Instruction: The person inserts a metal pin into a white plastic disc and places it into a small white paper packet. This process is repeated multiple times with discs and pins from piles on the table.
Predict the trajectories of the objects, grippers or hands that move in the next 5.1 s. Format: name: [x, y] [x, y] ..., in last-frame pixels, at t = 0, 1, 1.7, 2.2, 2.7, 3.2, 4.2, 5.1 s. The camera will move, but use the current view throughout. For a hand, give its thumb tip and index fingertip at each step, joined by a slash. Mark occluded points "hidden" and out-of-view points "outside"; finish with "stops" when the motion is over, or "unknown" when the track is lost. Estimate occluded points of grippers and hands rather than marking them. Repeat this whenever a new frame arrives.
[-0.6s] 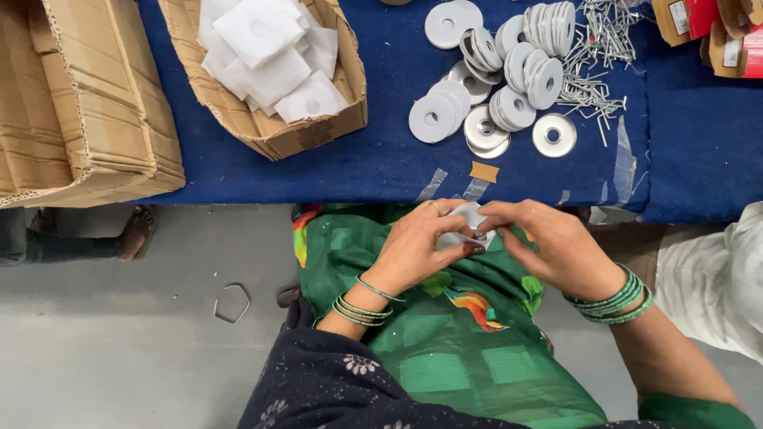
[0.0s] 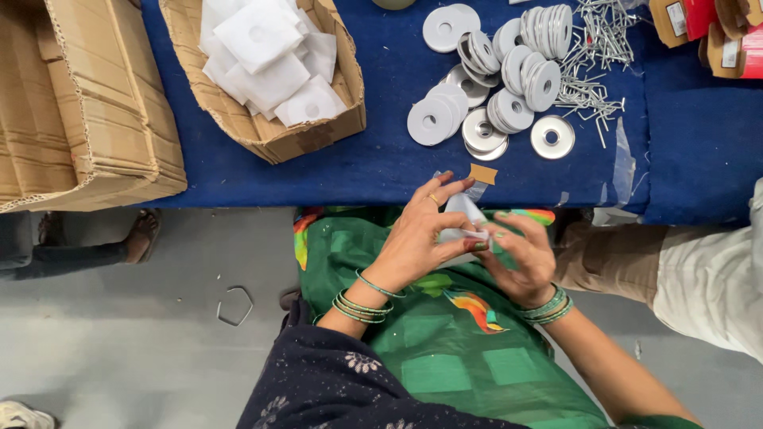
white paper packet with disc: [463, 220] [452, 278] [447, 282] [303, 68] [266, 45] stops
white paper packet: hidden hidden hidden outside outside outside [518, 105] [464, 231]
left hand: [474, 246]/[472, 230] [448, 276]/[450, 258] [447, 265]/[436, 256] [302, 107]/[293, 91] [308, 114]/[300, 86] [388, 171]/[392, 156] [462, 181]/[426, 108] [430, 204]/[439, 202]
right hand: [484, 245]/[497, 231] [478, 278]/[481, 251] [473, 269]/[471, 255] [506, 225]/[502, 211] [542, 78]/[542, 71] outside [553, 106]/[546, 104] [507, 209]/[501, 202]

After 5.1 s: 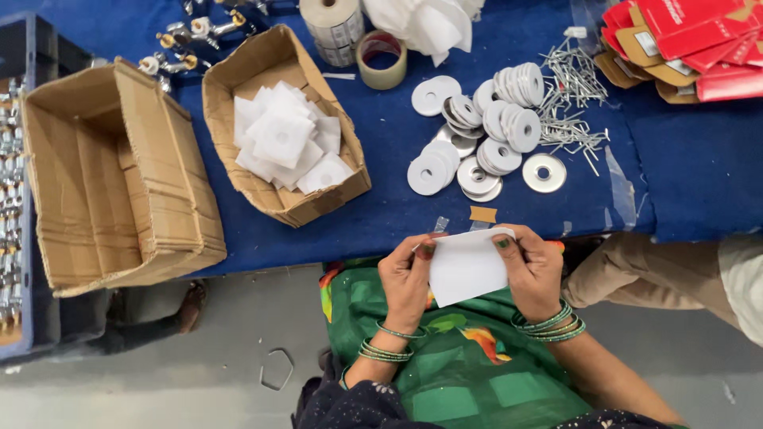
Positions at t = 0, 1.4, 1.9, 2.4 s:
shiny metal disc: [544, 173] [548, 173] [499, 212] [469, 242]
left hand: [428, 243]/[438, 241] [449, 260]/[456, 262] [460, 264]/[455, 255] [459, 274]/[449, 268]
right hand: [499, 240]/[494, 234] [556, 183]/[572, 158] [521, 211]/[518, 196] [494, 228]/[479, 213]

